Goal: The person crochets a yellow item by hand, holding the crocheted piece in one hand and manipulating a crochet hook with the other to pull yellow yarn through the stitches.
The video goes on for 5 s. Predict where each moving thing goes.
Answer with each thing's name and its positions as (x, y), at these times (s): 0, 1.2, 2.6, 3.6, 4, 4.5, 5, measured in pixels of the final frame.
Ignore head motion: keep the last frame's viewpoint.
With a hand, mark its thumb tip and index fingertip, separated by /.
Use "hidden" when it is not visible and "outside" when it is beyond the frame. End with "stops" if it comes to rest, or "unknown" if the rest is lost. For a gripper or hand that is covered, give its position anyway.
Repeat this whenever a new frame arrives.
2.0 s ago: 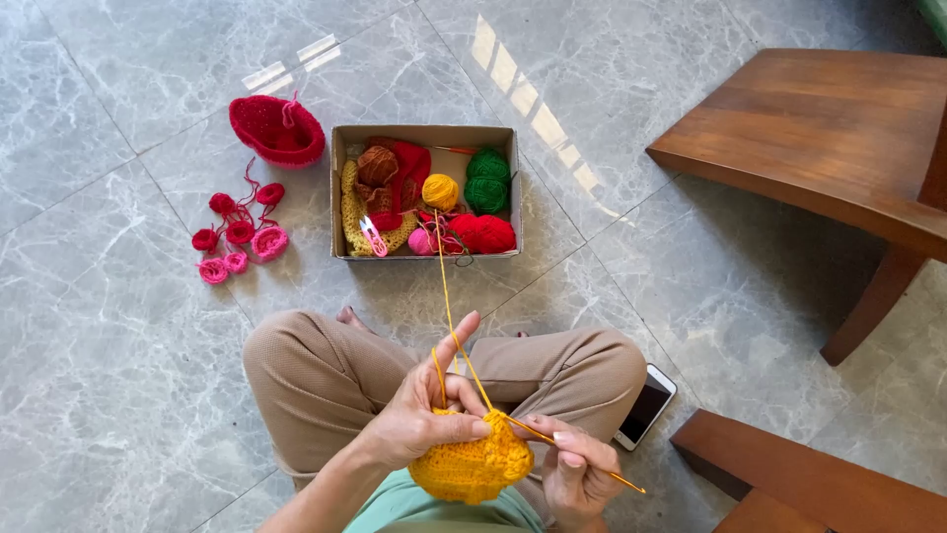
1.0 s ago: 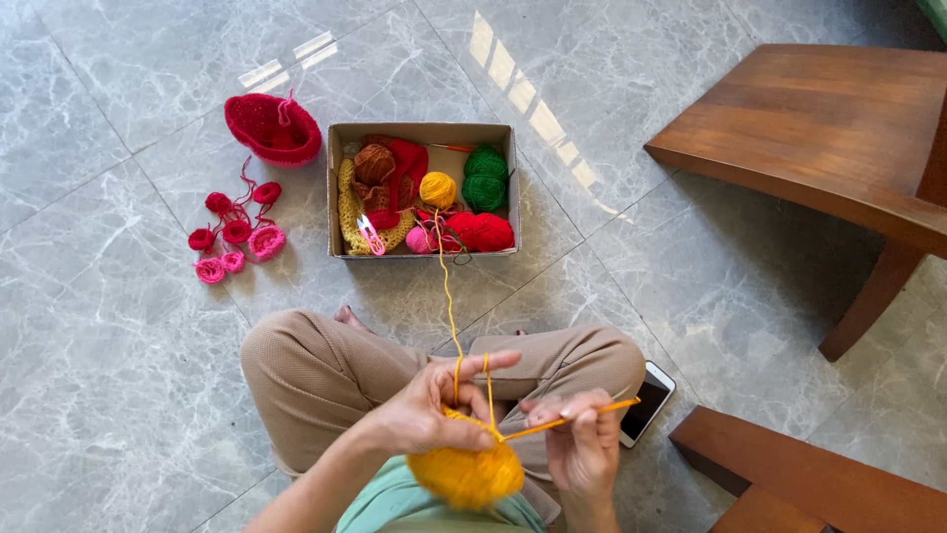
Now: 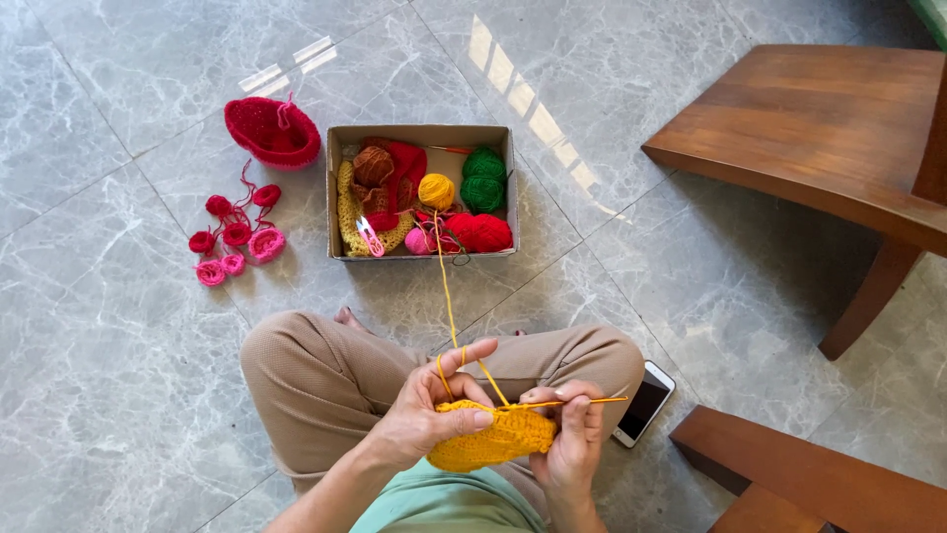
yellow crocheted piece: (493, 438) (489, 425) (489, 433) (504, 446) (500, 452) (490, 473) (503, 449)
orange crochet hook: (562, 403) (577, 430) (574, 429) (565, 425) (564, 414) (564, 424) (560, 429)
left hand: (485, 424)/(493, 346) (481, 417)/(489, 357) (482, 425)/(495, 387) (512, 424)/(468, 316) (501, 427)/(467, 316) (493, 442)/(477, 326) (506, 440)/(465, 325)
right hand: (582, 404)/(564, 395) (579, 435)/(571, 422) (575, 431)/(565, 420) (566, 430)/(558, 414) (581, 417)/(566, 406) (581, 430)/(568, 419) (564, 435)/(549, 423)

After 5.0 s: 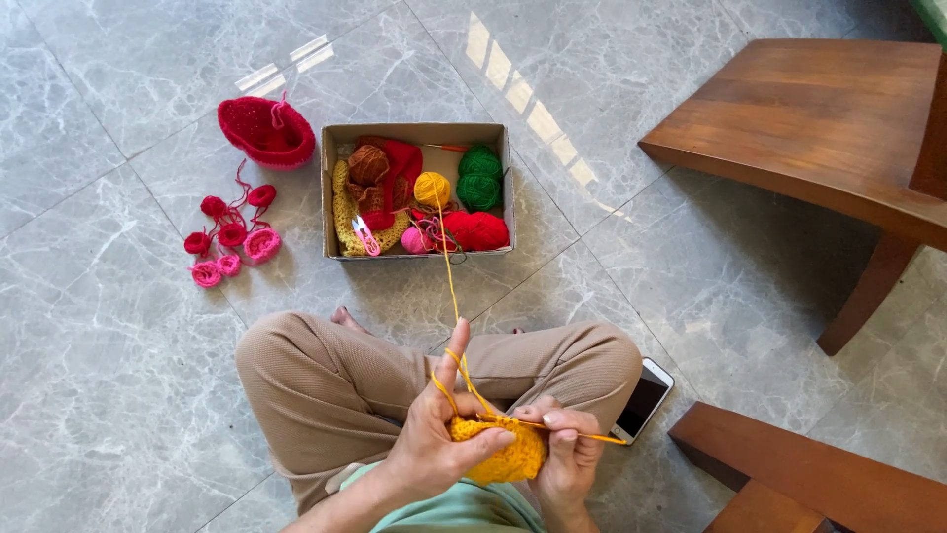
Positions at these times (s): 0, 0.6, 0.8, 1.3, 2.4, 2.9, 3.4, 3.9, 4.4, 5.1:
yellow crocheted piece: (502, 452) (481, 458) (489, 456) (489, 452) (489, 467) (508, 459) (515, 454) (506, 465) (491, 484) (504, 405)
orange crochet hook: (559, 429) (545, 449) (559, 439) (572, 453) (573, 478) (568, 463) (583, 454) (599, 464) (598, 462) (557, 417)
left hand: (505, 442)/(462, 327) (496, 436)/(469, 336) (494, 439)/(466, 333) (484, 433)/(473, 335) (480, 444)/(474, 332) (508, 457)/(496, 352) (505, 441)/(477, 341) (492, 449)/(492, 349) (504, 463)/(509, 360) (517, 437)/(510, 345)
right hand: (563, 436)/(548, 424) (527, 444)/(525, 432) (558, 448)/(551, 431) (571, 460)/(566, 441) (573, 492)/(568, 468) (561, 471)/(562, 455) (587, 465)/(582, 447) (604, 479)/(593, 457) (606, 476)/(595, 455) (572, 420)/(556, 410)

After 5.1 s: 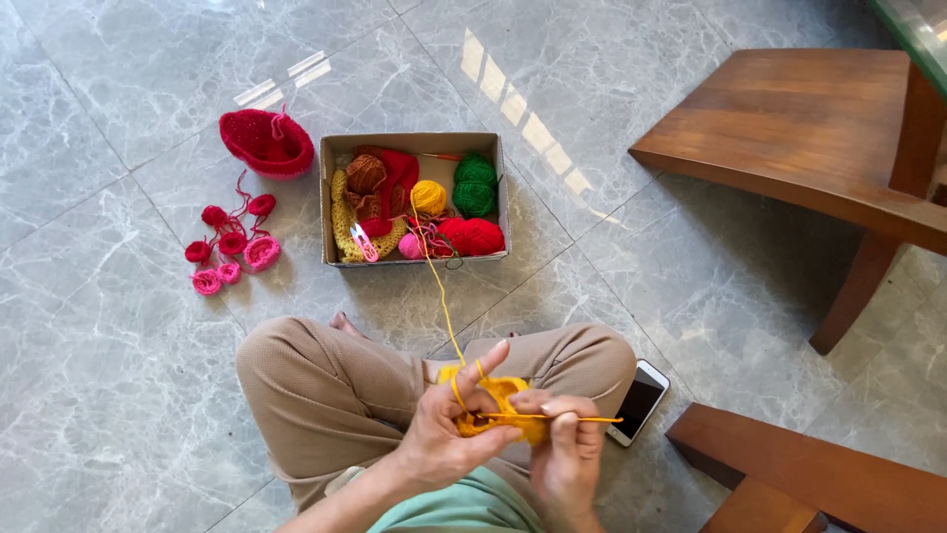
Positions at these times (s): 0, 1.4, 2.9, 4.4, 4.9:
yellow crocheted piece: (499, 406) (500, 454) (497, 374) (473, 430) (469, 419)
orange crochet hook: (550, 417) (565, 418) (561, 361) (561, 401) (522, 428)
left hand: (511, 437)/(504, 346) (479, 455)/(500, 385) (486, 375)/(495, 323) (470, 416)/(476, 340) (490, 409)/(466, 334)
right hand: (566, 420)/(549, 411) (580, 418)/(562, 417) (574, 358)/(560, 358) (573, 401)/(559, 396) (496, 412)/(498, 399)

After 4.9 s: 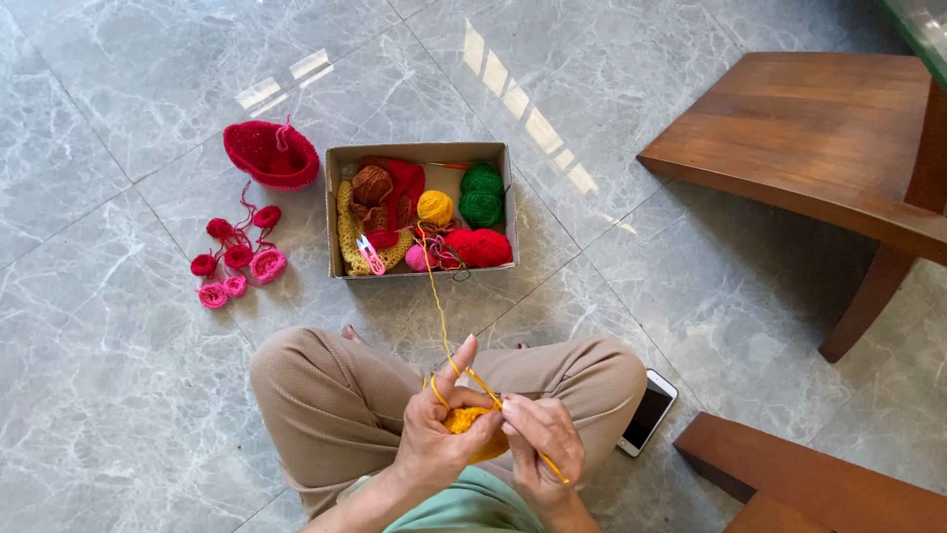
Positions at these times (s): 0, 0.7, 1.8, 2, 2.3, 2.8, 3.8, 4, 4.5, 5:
yellow crocheted piece: (476, 431) (474, 448) (490, 464) (485, 473) (485, 477) (487, 473) (486, 478) (482, 484) (470, 498) (498, 461)
orange crochet hook: (530, 440) (566, 437) (567, 427) (566, 434) (567, 443) (572, 436) (569, 435) (569, 442) (578, 451) (551, 411)
left hand: (497, 420)/(473, 345) (474, 433)/(485, 368) (496, 447)/(504, 364) (490, 455)/(508, 377) (485, 456)/(513, 380) (496, 460)/(507, 367) (494, 466)/(511, 373) (488, 469)/(516, 379) (468, 492)/(522, 424) (501, 448)/(510, 370)
right hand: (503, 423)/(505, 410) (564, 442)/(553, 428) (583, 431)/(568, 422) (583, 440)/(567, 428) (578, 452)/(562, 442) (585, 444)/(569, 432) (586, 444)/(570, 430) (580, 453)/(566, 445) (589, 457)/(575, 451) (565, 414)/(549, 403)

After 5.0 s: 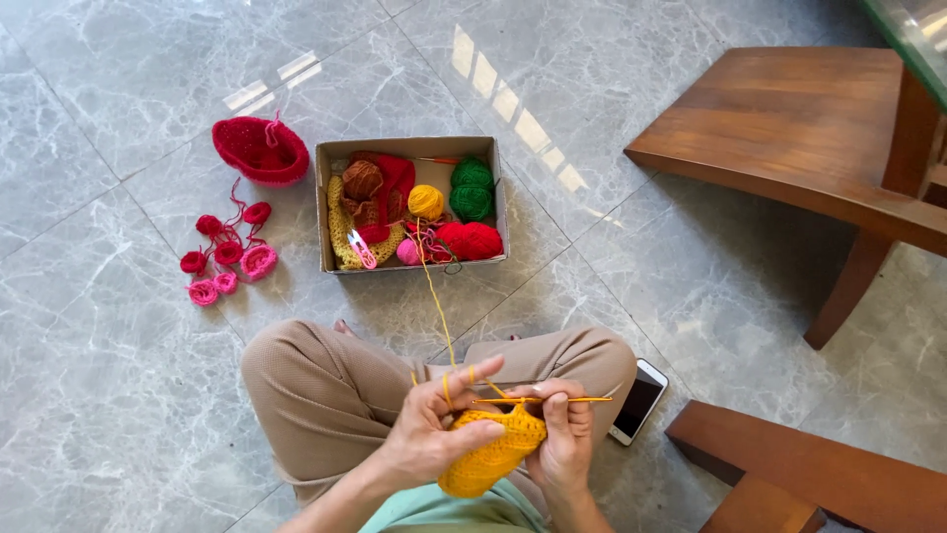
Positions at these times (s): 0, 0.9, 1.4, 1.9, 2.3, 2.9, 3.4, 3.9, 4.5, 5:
yellow crocheted piece: (491, 450) (479, 456) (480, 433) (469, 440) (482, 436) (467, 437) (476, 444) (474, 443) (470, 455) (471, 455)
orange crochet hook: (543, 400) (551, 402) (546, 446) (563, 439) (537, 428) (556, 429) (529, 413) (522, 449) (559, 422) (564, 421)
left hand: (494, 437)/(502, 360) (476, 431)/(478, 360) (471, 422)/(467, 361) (472, 433)/(476, 363) (490, 432)/(482, 363) (472, 433)/(482, 368) (486, 436)/(480, 397) (490, 436)/(449, 331) (477, 448)/(467, 335) (482, 449)/(473, 335)
right hand: (557, 403)/(541, 392) (570, 397)/(553, 396) (532, 441)/(533, 429) (561, 445)/(553, 429) (524, 434)/(519, 420) (554, 432)/(546, 419) (532, 414)/(514, 410) (499, 434)/(500, 424) (566, 428)/(551, 415) (574, 425)/(558, 414)

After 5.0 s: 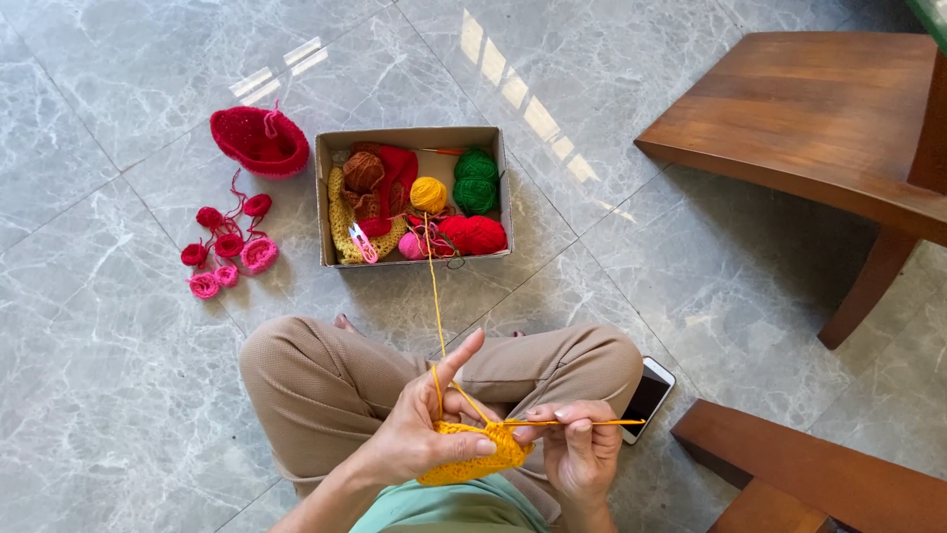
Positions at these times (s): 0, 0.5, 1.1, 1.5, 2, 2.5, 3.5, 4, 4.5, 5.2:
yellow crocheted piece: (475, 456) (466, 475) (478, 462) (467, 489) (486, 434) (507, 459) (499, 431) (485, 456) (487, 422) (483, 422)
orange crochet hook: (571, 423) (555, 424) (562, 417) (558, 433) (537, 404) (568, 401) (553, 447) (560, 410) (546, 442) (575, 428)
left hand: (486, 450)/(479, 334) (467, 465)/(509, 374) (491, 460)/(493, 359) (472, 479)/(514, 389) (490, 438)/(485, 344) (440, 406)/(416, 407) (502, 445)/(471, 333) (487, 439)/(487, 350) (478, 414)/(467, 356) (477, 421)/(484, 369)
right hand: (581, 428)/(566, 416) (572, 423)/(556, 418) (585, 416)/(563, 408) (577, 439)/(561, 427) (552, 403)/(534, 398) (586, 395)/(568, 396) (544, 438)/(544, 428) (583, 406)/(563, 403) (544, 447)/(549, 431) (587, 430)/(570, 420)

